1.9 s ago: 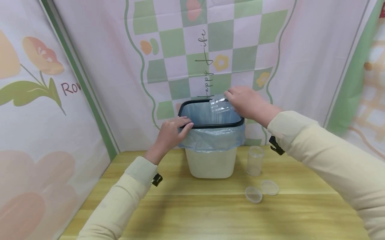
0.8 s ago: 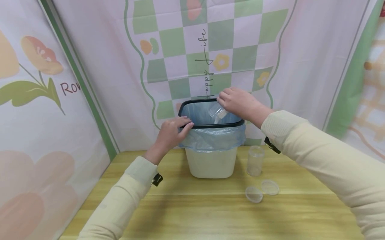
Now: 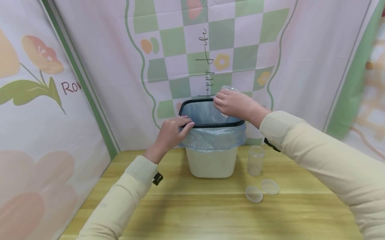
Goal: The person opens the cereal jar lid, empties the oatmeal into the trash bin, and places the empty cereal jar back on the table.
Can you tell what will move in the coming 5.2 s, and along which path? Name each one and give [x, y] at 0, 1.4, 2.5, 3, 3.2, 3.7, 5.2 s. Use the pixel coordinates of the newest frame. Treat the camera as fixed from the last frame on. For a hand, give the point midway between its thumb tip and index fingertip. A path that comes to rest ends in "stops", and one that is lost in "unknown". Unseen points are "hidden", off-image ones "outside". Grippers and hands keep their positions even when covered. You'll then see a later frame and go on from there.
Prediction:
clear plastic cereal jar: [224, 101] [217, 100] [217, 95] [218, 99] [217, 102] [220, 97] [226, 97]
right hand: [228, 101] [222, 104] [221, 103] [222, 103] [221, 104] [221, 102] [242, 90]

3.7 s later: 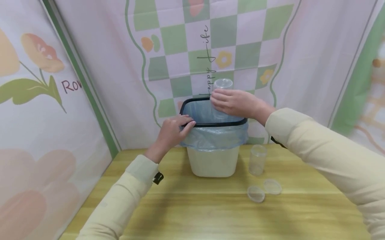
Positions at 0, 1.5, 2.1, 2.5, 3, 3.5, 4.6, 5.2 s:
clear plastic cereal jar: [221, 95] [228, 96] [238, 97] [249, 100] [257, 109] [262, 125] [252, 164] [240, 186]
right hand: [223, 101] [244, 89] [257, 98] [263, 104] [269, 116] [271, 129] [257, 166] [245, 189]

